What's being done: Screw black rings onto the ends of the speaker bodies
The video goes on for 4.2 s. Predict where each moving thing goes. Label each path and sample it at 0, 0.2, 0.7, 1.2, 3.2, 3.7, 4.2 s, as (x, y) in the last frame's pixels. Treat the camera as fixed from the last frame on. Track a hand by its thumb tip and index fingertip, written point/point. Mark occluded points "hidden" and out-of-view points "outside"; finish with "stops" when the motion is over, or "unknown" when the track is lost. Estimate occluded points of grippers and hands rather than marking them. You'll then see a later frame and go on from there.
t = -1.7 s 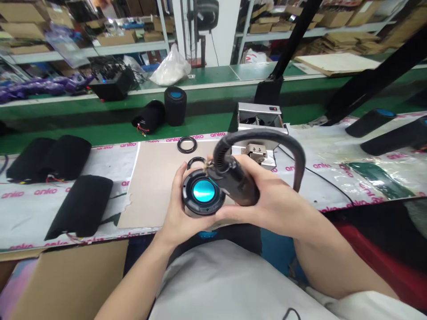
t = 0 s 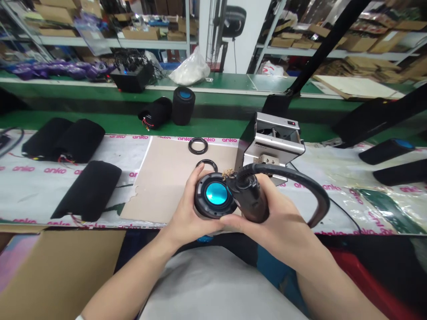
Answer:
black electric screwdriver: (250, 197) (251, 196) (286, 195) (350, 177) hidden (359, 127) hidden
black speaker body with blue end: (216, 196) (216, 195) (216, 196) (212, 199) (235, 192) stops
black plastic ring: (216, 195) (216, 194) (216, 195) (212, 198) (235, 192) stops
left hand: (233, 224)/(203, 164) (232, 225)/(202, 164) (232, 217)/(213, 172) (226, 217)/(209, 174) (249, 209)/(233, 170) (253, 208)/(233, 168) (250, 205)/(231, 167)
right hand: (221, 212)/(233, 188) (221, 212)/(231, 179) (255, 201)/(261, 169) (311, 168)/(330, 162) unknown

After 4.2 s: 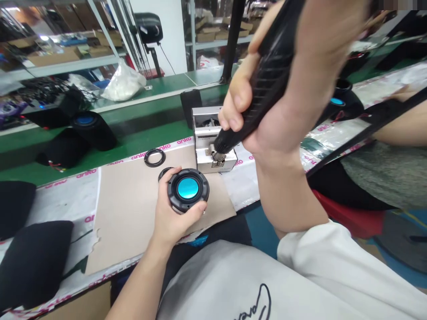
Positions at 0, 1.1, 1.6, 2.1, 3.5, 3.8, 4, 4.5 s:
black electric screwdriver: (267, 76) hidden hidden (291, 66) hidden hidden hidden hidden
left hand: (204, 199)/(179, 171) (208, 208)/(179, 171) (209, 206)/(181, 170) (205, 202)/(180, 170) stops

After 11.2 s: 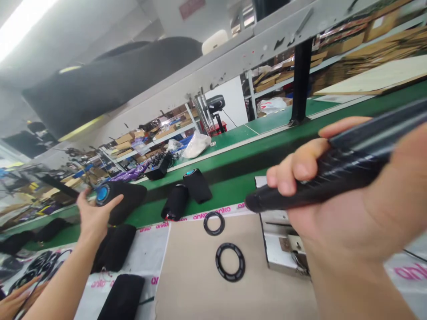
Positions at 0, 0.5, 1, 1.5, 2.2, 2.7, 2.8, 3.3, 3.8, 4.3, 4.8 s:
black electric screwdriver: (347, 164) (273, 177) (241, 273) (263, 284) (215, 269) (246, 297) outside outside outside outside outside
black speaker body with blue end: (119, 199) (183, 304) (188, 311) outside (177, 311) (173, 319) (174, 317) outside outside stops
black plastic ring: (230, 262) (230, 262) (230, 262) (230, 262) (217, 276) outside outside outside outside outside outside
left hand: (120, 198)/(85, 188) outside/(157, 271) outside/(177, 285) outside/(168, 290) outside/(157, 295) outside/(156, 301) outside/(156, 300) outside/(148, 295) outside/(183, 289) outside/(184, 290) outside/(185, 292)
right hand: (371, 112)/(331, 133) (208, 183)/(236, 191) (206, 267)/(224, 249) (237, 278)/(240, 242) (227, 296)/(207, 251) outside/(235, 283) outside/(235, 298) outside/(234, 304) outside/(207, 286) outside/(195, 289) outside/(186, 290)

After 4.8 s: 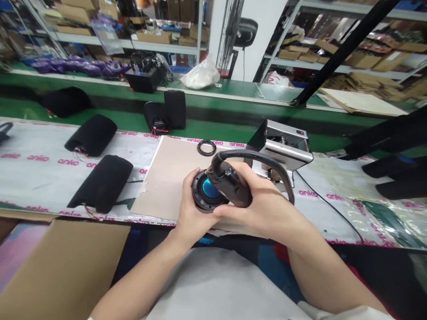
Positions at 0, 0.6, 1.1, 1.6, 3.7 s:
black electric screwdriver: (232, 185) (237, 186) (284, 182) outside (396, 134)
black speaker body with blue end: (209, 189) (210, 189) (211, 187) (209, 187) (247, 187)
black plastic ring: (209, 188) (211, 189) (211, 186) (203, 185) (249, 186)
left hand: (231, 209)/(198, 171) (223, 209)/(198, 169) (227, 205)/(209, 163) (217, 196)/(205, 161) (262, 203)/(247, 167)
right hand: (216, 207)/(211, 164) (214, 207)/(220, 164) (259, 178)/(261, 160) outside unknown

